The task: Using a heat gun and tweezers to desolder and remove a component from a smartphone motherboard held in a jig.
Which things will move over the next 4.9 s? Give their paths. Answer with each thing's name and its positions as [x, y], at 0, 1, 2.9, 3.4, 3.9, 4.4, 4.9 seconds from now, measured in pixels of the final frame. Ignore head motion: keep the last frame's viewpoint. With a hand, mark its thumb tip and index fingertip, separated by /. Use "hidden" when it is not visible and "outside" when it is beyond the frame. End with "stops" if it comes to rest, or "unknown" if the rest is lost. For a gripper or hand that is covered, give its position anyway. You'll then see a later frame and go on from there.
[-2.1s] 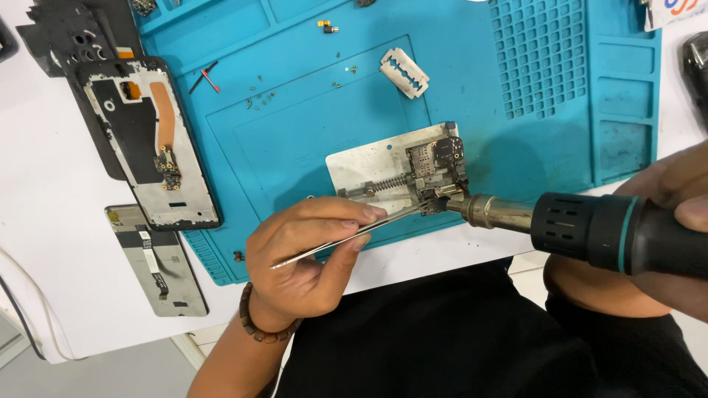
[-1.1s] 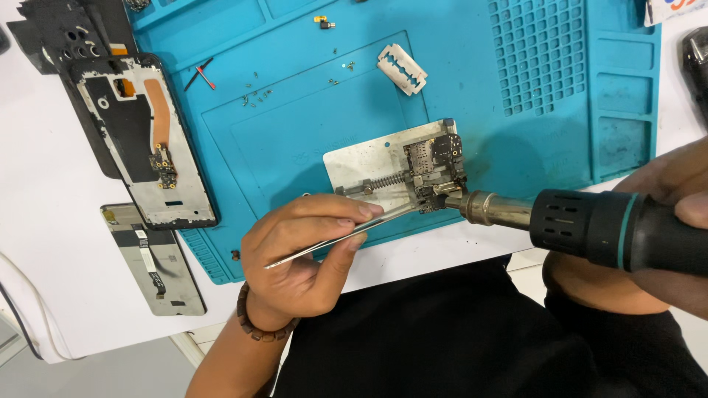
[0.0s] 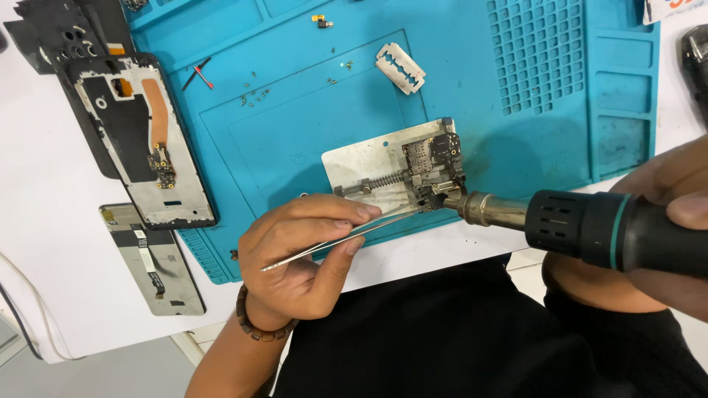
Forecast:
right hand: [648, 203]/[583, 204] [647, 223]/[597, 212] [634, 160]/[640, 172] [643, 218]/[594, 246] [650, 213]/[592, 216] [653, 215]/[595, 229] [637, 222]/[604, 239]

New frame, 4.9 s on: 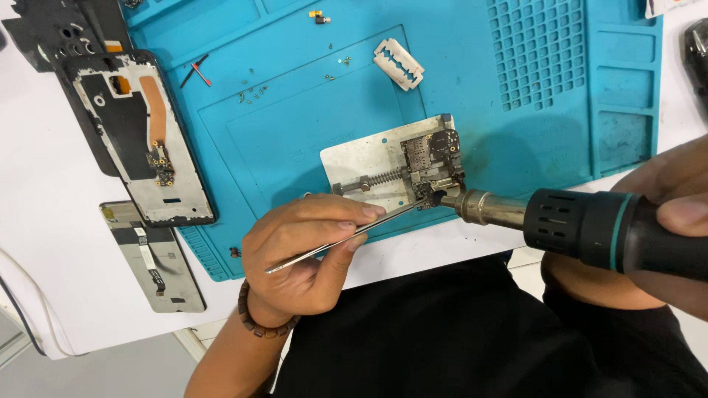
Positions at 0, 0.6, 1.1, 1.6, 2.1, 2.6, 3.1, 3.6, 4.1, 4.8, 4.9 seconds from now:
black and teal heat gun: [600, 229] [602, 227] [603, 225] [598, 217] [599, 218] [609, 226] [590, 220] [589, 221] [588, 217] [597, 213] [592, 222]
right hand: [637, 217]/[604, 235] [649, 209]/[576, 242] [663, 203]/[667, 219] [614, 239]/[663, 187] [623, 241]/[669, 195] outside [627, 265]/[646, 184] [614, 245]/[653, 191] [600, 250]/[648, 172] [625, 258]/[666, 181] [618, 253]/[665, 189]

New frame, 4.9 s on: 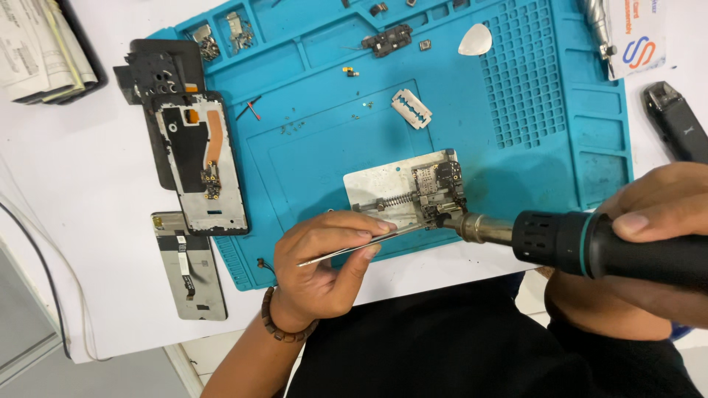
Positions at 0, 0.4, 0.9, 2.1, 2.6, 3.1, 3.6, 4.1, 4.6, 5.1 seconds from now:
black and teal heat gun: [573, 243] [571, 238] [567, 239] [585, 217] [567, 217] [571, 242] [574, 243] [571, 244] [575, 244] [577, 245]
metal tweezers: [364, 243] [365, 250] [365, 249] [356, 251] [359, 266] [365, 258] [367, 250] [371, 248] stops
left hand: [374, 244]/[368, 239] [373, 250]/[370, 245] [373, 249]/[371, 240] [366, 251]/[362, 243] [366, 266]/[363, 257] [372, 255]/[369, 246] [378, 251]/[373, 246] stops
right hand: [598, 272]/[624, 215] [603, 266]/[619, 215] [600, 264]/[615, 217] [637, 189]/[645, 209] [601, 181]/[644, 212] [604, 243]/[637, 222] [603, 267]/[619, 216] [606, 270]/[627, 223] [605, 272]/[624, 220] [591, 272]/[617, 215]

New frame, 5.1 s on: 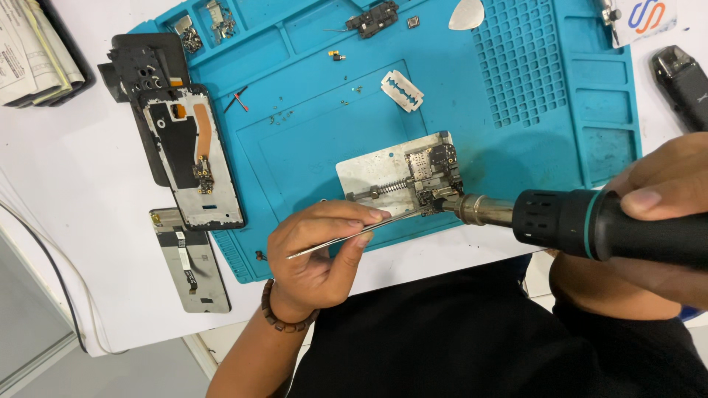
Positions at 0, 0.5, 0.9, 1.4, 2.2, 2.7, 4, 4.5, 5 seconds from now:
right hand: [592, 250]/[615, 189] [601, 249]/[612, 187] [610, 258]/[603, 186] [586, 250]/[616, 188] [585, 252]/[614, 194] [602, 246]/[614, 184] [604, 241]/[622, 193] [607, 247]/[615, 184] [605, 243]/[598, 205]

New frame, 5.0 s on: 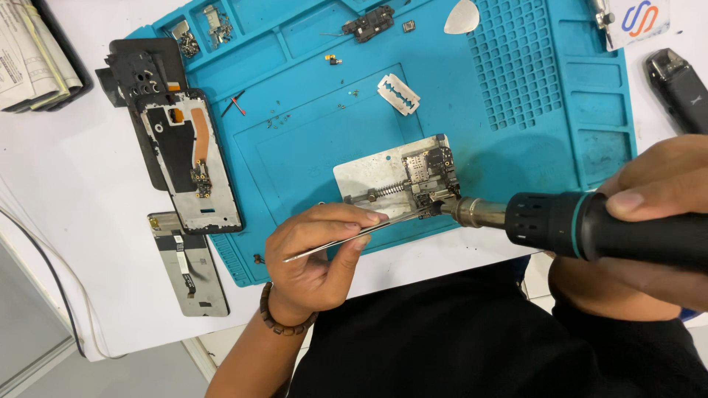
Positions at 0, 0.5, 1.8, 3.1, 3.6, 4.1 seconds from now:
right hand: [600, 245]/[594, 208] [598, 249]/[613, 194] [594, 236]/[612, 199] [599, 241]/[611, 190] [601, 253]/[621, 197] [601, 251]/[619, 196]

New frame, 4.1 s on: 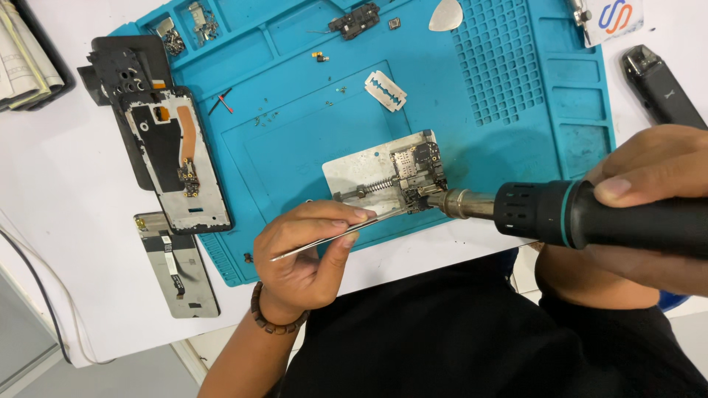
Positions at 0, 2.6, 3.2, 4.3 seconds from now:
black and teal heat gun: [553, 212] [547, 207] [553, 218] [600, 235]
left hand: [352, 232]/[344, 229] [342, 244]/[334, 239] [349, 242]/[342, 238] [353, 240]/[349, 234]
right hand: [583, 238]/[598, 183] [592, 202]/[591, 179] outside outside

